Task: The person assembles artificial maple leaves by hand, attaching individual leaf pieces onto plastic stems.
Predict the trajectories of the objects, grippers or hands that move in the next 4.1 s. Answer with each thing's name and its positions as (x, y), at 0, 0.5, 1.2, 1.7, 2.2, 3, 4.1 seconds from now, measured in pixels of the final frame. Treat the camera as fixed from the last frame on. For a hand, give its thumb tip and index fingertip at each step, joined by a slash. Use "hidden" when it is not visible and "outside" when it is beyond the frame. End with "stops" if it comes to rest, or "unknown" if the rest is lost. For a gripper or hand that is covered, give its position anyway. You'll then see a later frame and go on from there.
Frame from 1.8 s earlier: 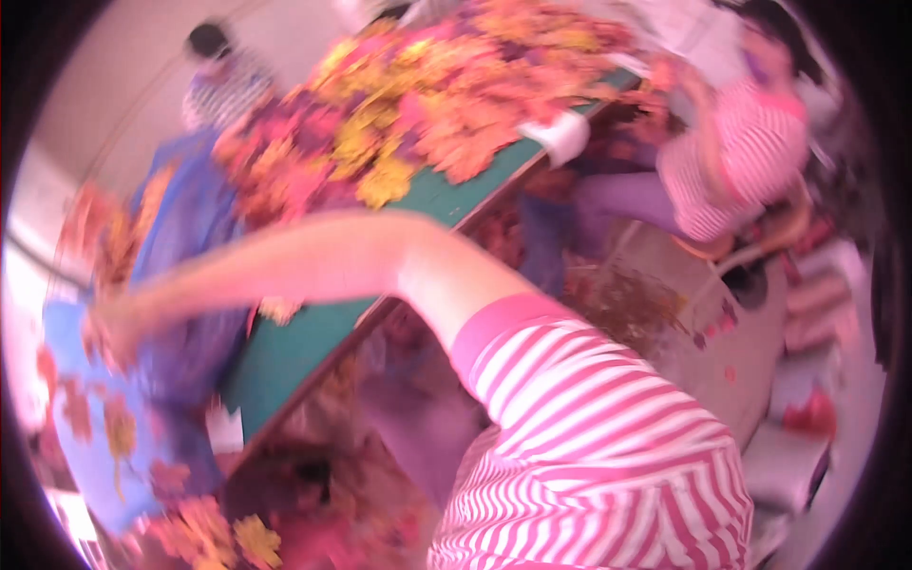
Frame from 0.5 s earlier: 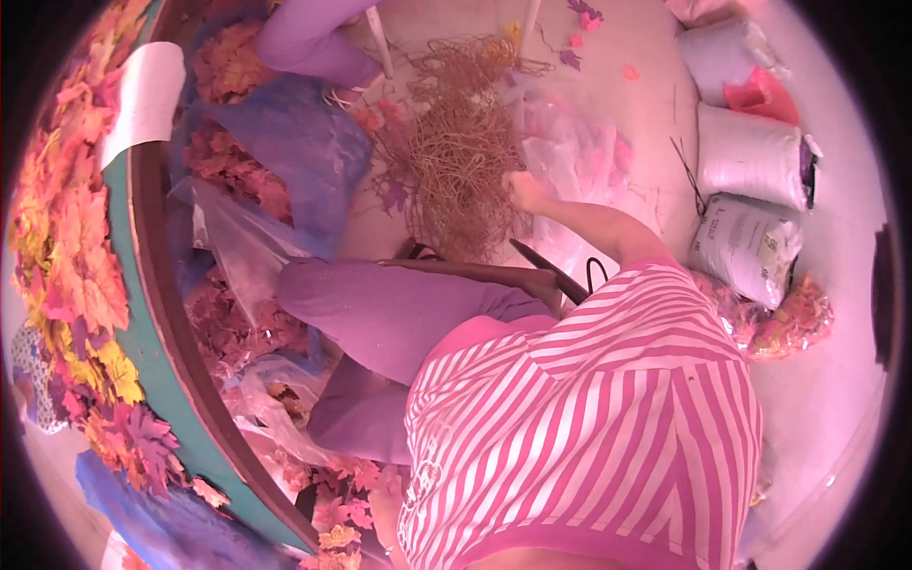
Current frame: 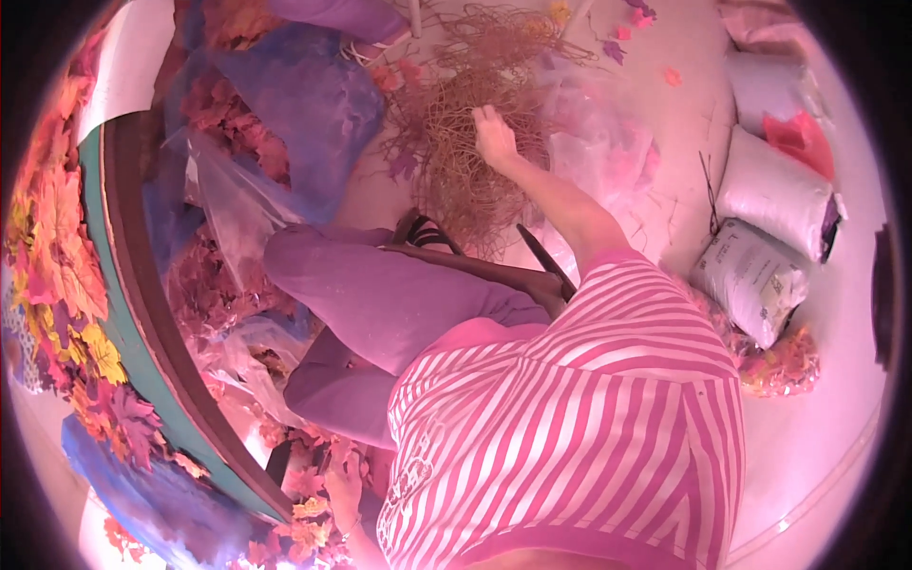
brown plastic stem with ring end: hidden hidden hidden (488, 173) (371, 179) (339, 428) (325, 452)
left hand: (354, 458)/(349, 443) (341, 435)/(339, 420) (458, 258)/(473, 224) (475, 287)/(496, 257) (340, 225)/(361, 205) (275, 517)/(264, 505) outside
right hand: (481, 135)/(477, 120) (461, 164)/(462, 161) (454, 146)/(441, 124) (489, 156)/(484, 139) (472, 208)/(429, 193) (498, 163)/(501, 162) (395, 126)/(384, 123)

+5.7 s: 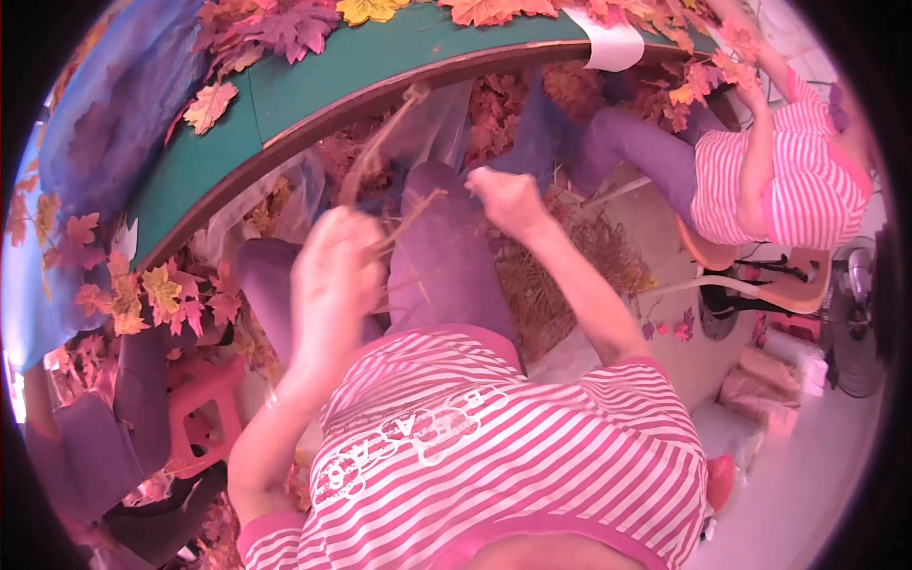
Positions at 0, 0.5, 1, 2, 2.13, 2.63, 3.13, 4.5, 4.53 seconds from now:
brown plastic stem with ring end: (392, 235) (293, 270) (331, 196) (373, 155) (380, 162) (322, 148) (330, 143) (289, 124) (289, 124)
small orange maple leaf: hidden hidden hidden hidden hidden hidden outside (324, 156) (325, 155)
left hand: (343, 230)/(350, 228) (281, 276)/(295, 273) (323, 250)/(304, 187) (370, 148)/(386, 154) (378, 156)/(390, 160) (324, 161)/(333, 147) (338, 152)/(338, 146) (284, 122)/(294, 121) (284, 122)/(294, 121)
right hand: (505, 162)/(504, 164) (476, 141)/(473, 127) (307, 170)/(310, 171) outside outside outside outside (326, 132)/(317, 118) (327, 132)/(317, 118)

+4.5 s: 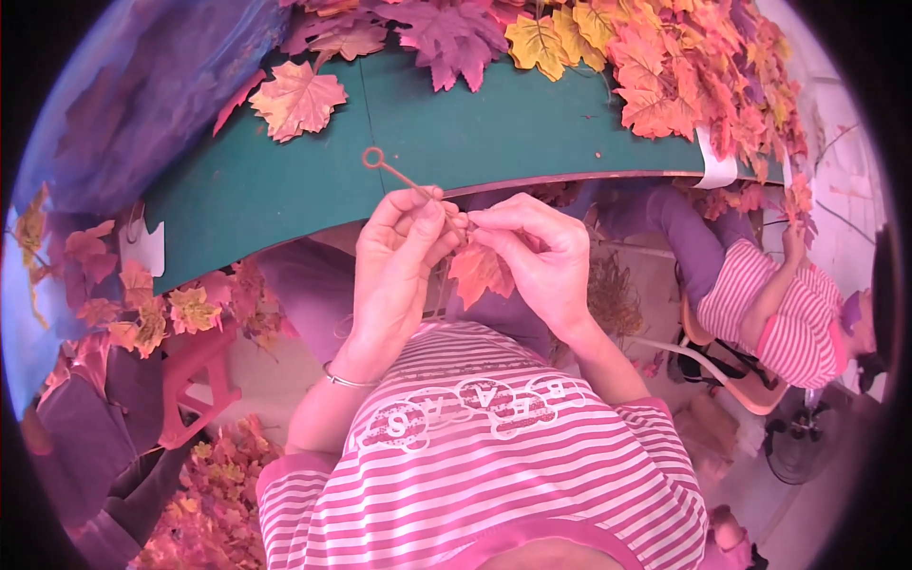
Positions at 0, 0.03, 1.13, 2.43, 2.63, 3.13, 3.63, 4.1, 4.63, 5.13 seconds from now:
brown plastic stem with ring end: (435, 202) (435, 202) (397, 235) (449, 197) (449, 200) (452, 200) (418, 194) (336, 201) (400, 225) (377, 214)
small orange maple leaf: (480, 271) (480, 270) (477, 198) (443, 180) (438, 172) (440, 163) (418, 170) (359, 148) hidden hidden
large pink maple leaf: hidden hidden (443, 271) (520, 126) (473, 128) (520, 212) (469, 214) (292, 228) (459, 289) (395, 168)
yellow maple leaf: hidden hidden (550, 30) (479, 285) (487, 284) (477, 286) (464, 281) (409, 240) (447, 189) (445, 204)
left hand: (433, 204)/(437, 195) (433, 204)/(437, 195) (403, 253)/(410, 250) (438, 207)/(454, 206) (434, 205)/(455, 202) (447, 217)/(462, 212) (419, 213)/(436, 204) (346, 215)/(359, 215) (373, 276)/(383, 231) (380, 273)/(381, 216)
right hand: (481, 234)/(477, 217) (481, 233)/(477, 216) (467, 104)/(472, 80) (468, 238)/(471, 218) (480, 232)/(480, 218) (484, 223)/(485, 212) (450, 219)/(447, 202) (363, 204)/(352, 191) outside outside

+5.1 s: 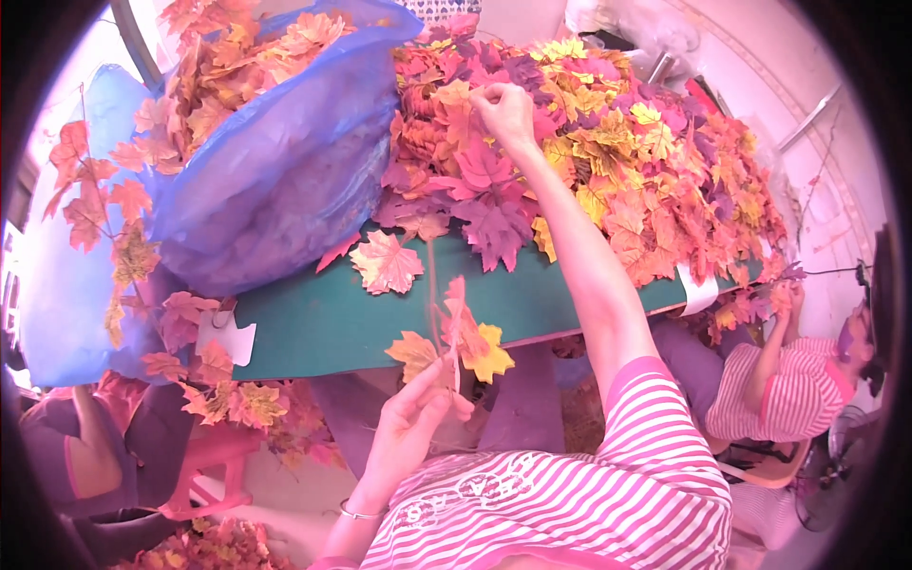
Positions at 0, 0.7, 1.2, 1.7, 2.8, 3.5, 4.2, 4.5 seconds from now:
brown plastic stem with ring end: (445, 356) (420, 347) (421, 335) (451, 351) (468, 380) (455, 432) (442, 445) (449, 456)
large pink maple leaf: (459, 325) (409, 279) (416, 272) (432, 284) (449, 324) hidden hidden hidden
yellow maple leaf: (487, 353) (435, 328) (426, 320) (441, 328) (441, 359) (464, 412) (466, 424) hidden
golden maple leaf: (413, 353) (365, 340) (360, 341) (384, 351) (408, 394) (419, 432) hidden hidden
orange maple leaf: (463, 103) (528, 148) (483, 428) (489, 393) hidden hidden hidden hidden
coral maple leaf: hidden hidden hidden hidden hidden hidden (686, 236) (567, 428)
left hand: (446, 397)/(446, 358) (429, 349)/(429, 348) (431, 344)/(428, 347) (450, 351)/(448, 349) (480, 411)/(478, 391) (476, 464)/(476, 463) (455, 474)/(457, 473) (451, 461)/(460, 460)
right hand: (469, 100)/(480, 100) (559, 106)/(554, 130) (460, 403)/(462, 391) (475, 367)/(475, 357) (496, 392)/(495, 381) (648, 247)/(652, 242) (677, 213)/(686, 214) (586, 378)/(587, 377)

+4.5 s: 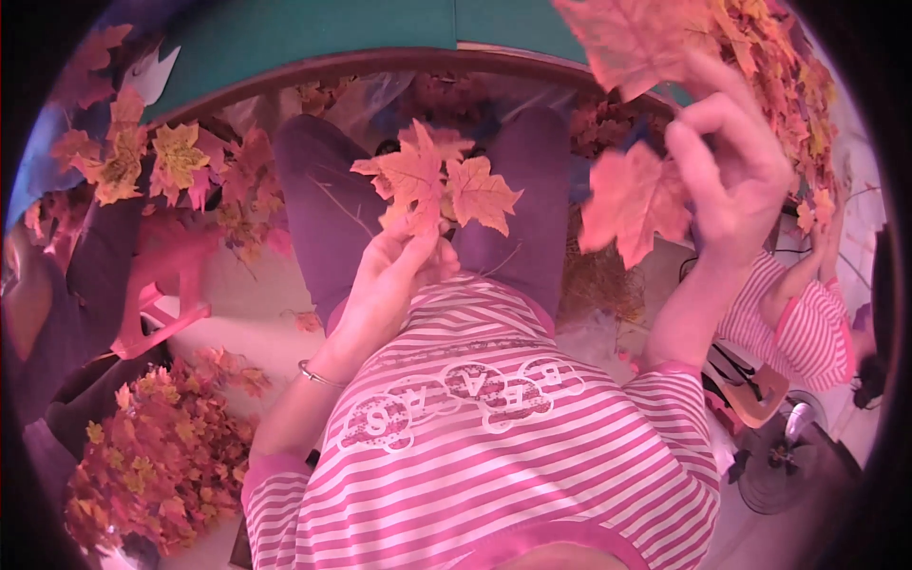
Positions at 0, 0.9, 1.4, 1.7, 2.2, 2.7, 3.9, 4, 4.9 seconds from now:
brown plastic stem with ring end: (428, 221) (409, 202) (404, 184) (411, 173) (409, 174) (417, 165) (300, 157) (331, 144) (425, 156)
coral maple leaf: (634, 202) (451, 297) (446, 287) (438, 243) (439, 239) (456, 221) hidden hidden hidden
left hand: (429, 229)/(444, 230) (411, 209)/(418, 180) (412, 187)/(421, 181) (405, 169)/(418, 171) (403, 169)/(416, 174) (431, 181)/(437, 186) (277, 153)/(289, 147) (303, 140)/(317, 135) (425, 162)/(425, 150)
right hand: (683, 131)/(684, 129) (430, 257)/(442, 246) (437, 250)/(439, 241) (439, 203)/(442, 185) (440, 199)/(440, 185) (460, 193)/(454, 181) (410, 274)/(383, 226) (441, 268)/(424, 234) unknown

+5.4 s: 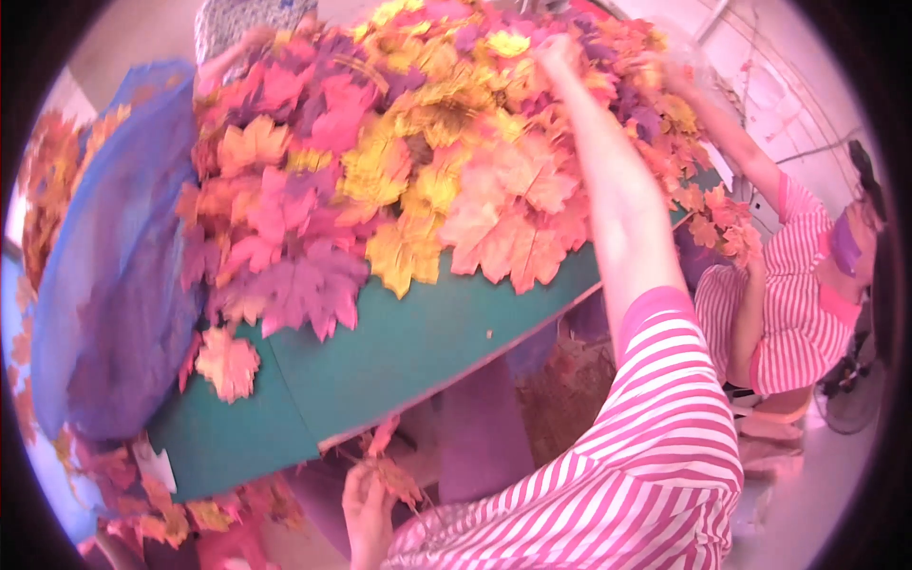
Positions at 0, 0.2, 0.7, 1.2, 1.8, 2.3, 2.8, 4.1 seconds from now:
brown plastic stem with ring end: (378, 470) (392, 468) (388, 479) (379, 506) (371, 511) (374, 498) (364, 504) (340, 507)
orange veined maple leaf: (549, 50) (537, 117) outside (415, 528) (412, 534) (378, 468) (363, 468) hidden
left hand: (378, 476)/(379, 465) (384, 466)/(391, 462) (403, 498)/(394, 484) (372, 509)/(381, 500) (361, 514)/(369, 504) (377, 507)/(381, 496) (372, 520)/(378, 507) (347, 512)/(355, 516)
right hand: (533, 49)/(541, 49) (578, 19)/(586, 25) outside (403, 518)/(400, 507) (398, 519)/(396, 512) (398, 512)/(396, 505) (268, 380)/(253, 376) (292, 518)/(291, 513)

